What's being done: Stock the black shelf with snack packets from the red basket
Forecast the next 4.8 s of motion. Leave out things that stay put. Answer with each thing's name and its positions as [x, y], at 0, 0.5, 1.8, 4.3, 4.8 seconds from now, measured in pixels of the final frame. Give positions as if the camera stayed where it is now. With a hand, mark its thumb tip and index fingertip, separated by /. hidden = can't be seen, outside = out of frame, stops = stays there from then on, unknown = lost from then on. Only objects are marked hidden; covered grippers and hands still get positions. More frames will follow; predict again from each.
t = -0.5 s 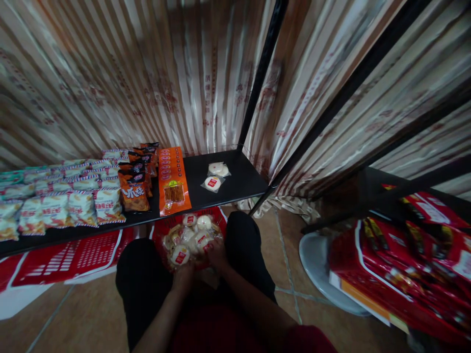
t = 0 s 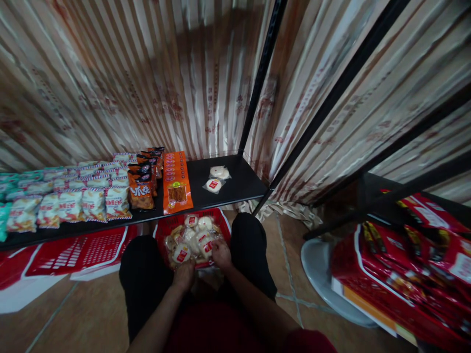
round white rice cracker packet with red label: [208, 246] [207, 244] [217, 244] [215, 237] hidden
left hand: [191, 273]/[195, 263] [191, 273]/[195, 267] [202, 272]/[207, 271] [213, 269]/[220, 258] [205, 248]/[207, 239]
right hand: [215, 247]/[210, 246] [213, 250]/[207, 250] [224, 253]/[217, 253] [217, 251]/[219, 249] [221, 238]/[221, 238]

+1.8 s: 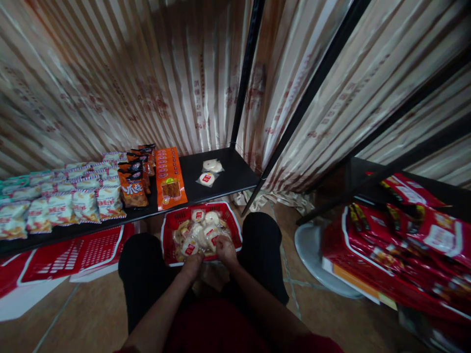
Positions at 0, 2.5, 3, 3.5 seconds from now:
left hand: [200, 264]/[205, 262] [210, 260]/[216, 249] [202, 240]/[204, 232] [208, 234]/[204, 228]
right hand: [220, 243]/[214, 244] [213, 242]/[216, 241] [217, 230]/[218, 230] [207, 229]/[204, 226]

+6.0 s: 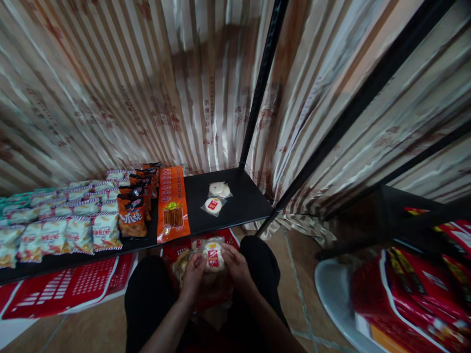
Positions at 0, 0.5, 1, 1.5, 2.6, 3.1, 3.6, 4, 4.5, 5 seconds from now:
round white rice cracker packet with red label: [213, 257] [208, 237] [204, 210] [198, 193] [193, 177] [192, 174] stops
right hand: [223, 250]/[218, 247] [214, 239]/[209, 237] [209, 213]/[207, 211] [203, 195]/[201, 194] [200, 182]/[198, 180] [199, 178]/[198, 176] [198, 176]/[197, 175] [198, 177]/[198, 173] [198, 179]/[197, 174] [203, 181]/[200, 177]

